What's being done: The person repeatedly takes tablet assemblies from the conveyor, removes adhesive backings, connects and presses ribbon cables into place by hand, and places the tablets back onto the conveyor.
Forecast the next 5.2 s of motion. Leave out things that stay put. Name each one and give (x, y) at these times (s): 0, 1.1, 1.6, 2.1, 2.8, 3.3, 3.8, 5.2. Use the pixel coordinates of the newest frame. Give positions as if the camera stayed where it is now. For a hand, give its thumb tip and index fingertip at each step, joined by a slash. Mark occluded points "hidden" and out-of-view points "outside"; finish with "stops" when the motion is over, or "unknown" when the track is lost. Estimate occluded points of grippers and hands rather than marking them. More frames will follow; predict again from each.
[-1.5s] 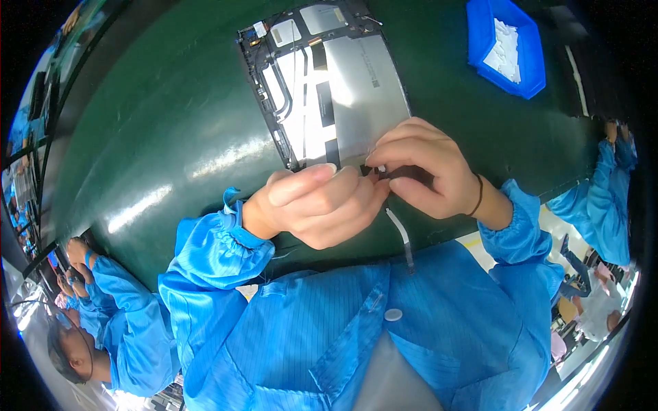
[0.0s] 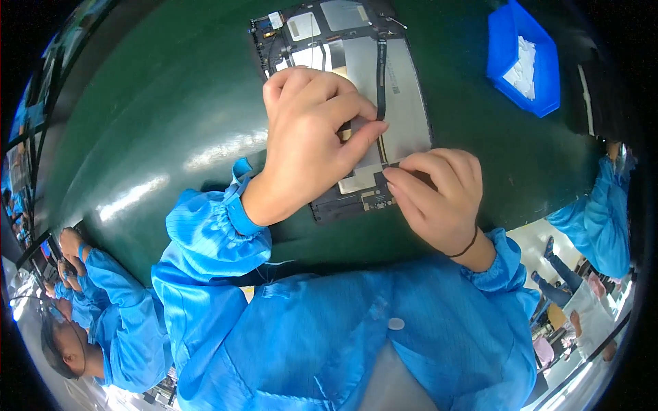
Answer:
black tablet assembly with ribbon cables: (344, 108) (344, 108) (344, 108) (344, 108) (313, 58) outside outside outside
black tablet assembly with ribbon cables: hidden hidden hidden hidden hidden hidden outside (419, 100)
left hand: (374, 128)/(362, 117) (369, 130)/(354, 118) (368, 126)/(355, 112) (363, 116)/(321, 36) (282, 134)/(253, 88) outside (358, 21)/outside (398, 207)/(340, 123)
right hand: (399, 187)/(396, 174) (392, 183)/(392, 172) (390, 186)/(389, 174) (379, 207)/(380, 149) (401, 88)/(398, 46) (411, 106)/(391, 92) outside (463, 114)/(454, 74)

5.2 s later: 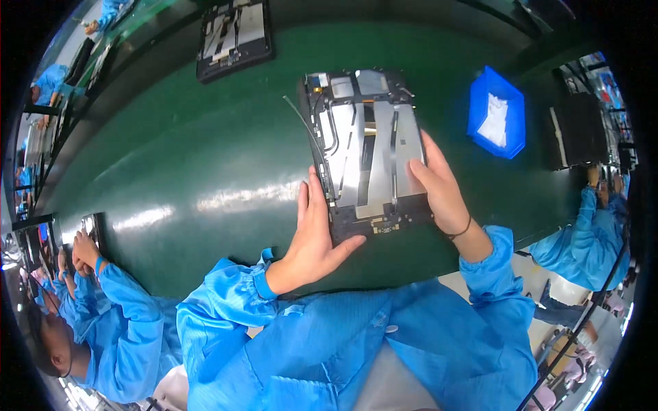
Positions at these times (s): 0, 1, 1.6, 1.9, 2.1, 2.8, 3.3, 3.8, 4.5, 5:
black tablet assembly with ribbon cables: (367, 152) (364, 169) stops
left hand: (359, 242)/(309, 170) (346, 236)/(360, 235) (359, 180)/(356, 175) (360, 181)/(359, 175) (356, 177)/(355, 143) (371, 194)/(370, 172) (379, 231)/(391, 231) (385, 201)/(387, 197) (414, 191)/(410, 182) unknown
right hand: (411, 162)/(410, 131) (371, 222)/(371, 211) (504, 141)/(509, 126) (392, 257)/(381, 234) (391, 223)/(378, 199) (400, 215)/(403, 209) (399, 224)/(399, 220) (507, 126)/(512, 119) (429, 230)/(427, 221) (439, 229)/(439, 220)

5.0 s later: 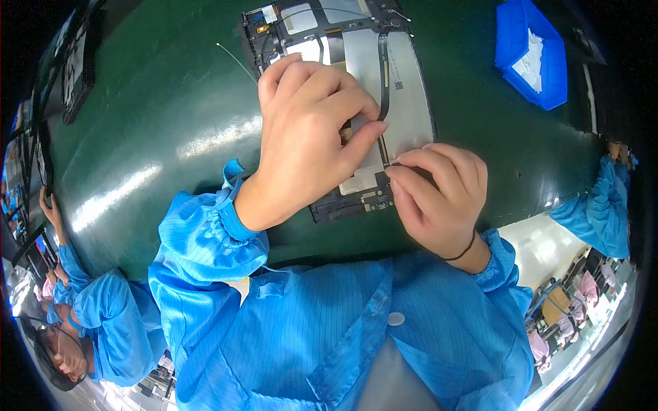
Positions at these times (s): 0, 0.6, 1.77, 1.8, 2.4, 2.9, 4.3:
black tablet assembly with ribbon cables: (344, 105) (344, 105) (344, 105) (344, 105) (344, 105) (272, 91) outside
right hand: (401, 182)/(398, 170) (381, 181)/(376, 172) (342, 189)/(337, 176) (340, 190)/(335, 176) (328, 212)/(319, 167) (352, 125)/(372, 66) (283, 129)/(272, 117)

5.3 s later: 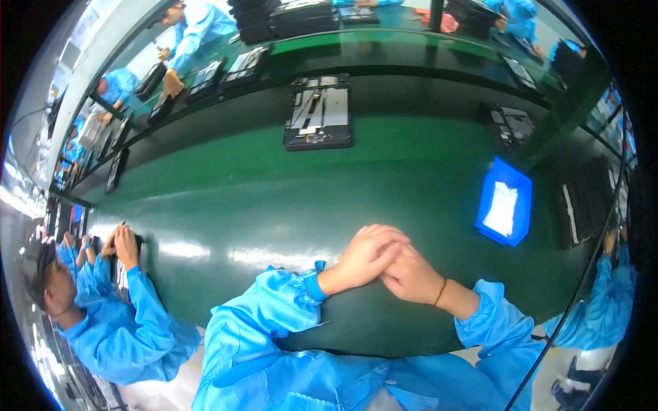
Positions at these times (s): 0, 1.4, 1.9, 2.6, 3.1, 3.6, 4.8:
black tablet assembly with ribbon cables: (511, 125) (519, 140) (455, 102) (405, 239) stops
left hand: (396, 245)/(403, 239) (491, 136)/(482, 132) (430, 83)/(426, 78) (387, 164)/(391, 160) (405, 260)/(405, 241) (396, 269)/(400, 264) (404, 246)/(404, 241)
right hand: (383, 277)/(377, 268) (419, 286)/(414, 276) (429, 275)/(420, 269) (442, 241)/(448, 212) (443, 258)/(434, 251) (435, 266)/(427, 260) (518, 207)/(523, 194)

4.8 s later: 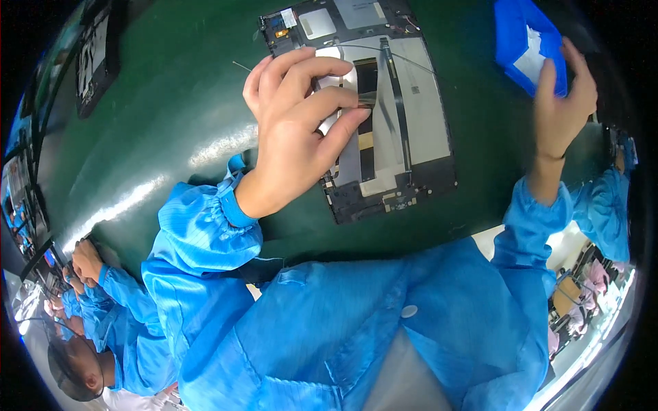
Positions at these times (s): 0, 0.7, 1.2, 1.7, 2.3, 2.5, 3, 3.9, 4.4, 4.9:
left hand: (357, 115)/(354, 107) (323, 101)/(315, 45) (365, 142)/(366, 117) (369, 177)/(386, 175) (375, 176)/(387, 180) (377, 119)/(373, 113) (379, 111)/(372, 103) (373, 105)/(369, 100) (376, 106)/(362, 99) (370, 110)/(359, 102)
right hand: (545, 62)/(555, 49) (391, 194)/(357, 157) (393, 148)/(392, 136) (397, 165)/(396, 156) (520, 68)/(522, 62) (552, 49)/(561, 38) (407, 176)/(401, 162) (409, 170)/(403, 158) (408, 171)/(405, 158) (402, 181)/(395, 168)

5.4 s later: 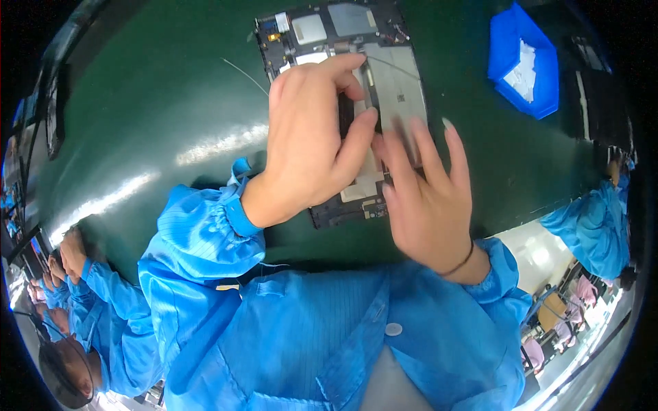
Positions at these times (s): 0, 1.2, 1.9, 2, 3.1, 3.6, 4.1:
black tablet assembly with ribbon cables: (347, 109) outside hidden hidden hidden hidden hidden
left hand: (360, 121)/(361, 72) outside (347, 66)/(368, 66) (347, 66)/(369, 66) (356, 66)/(377, 66) (362, 64)/(383, 64) (366, 62)/(387, 63)
right hand: (391, 183)/(392, 134) (345, 130)/(334, 81) (351, 141)/(335, 126) (352, 140)/(337, 127) unknown

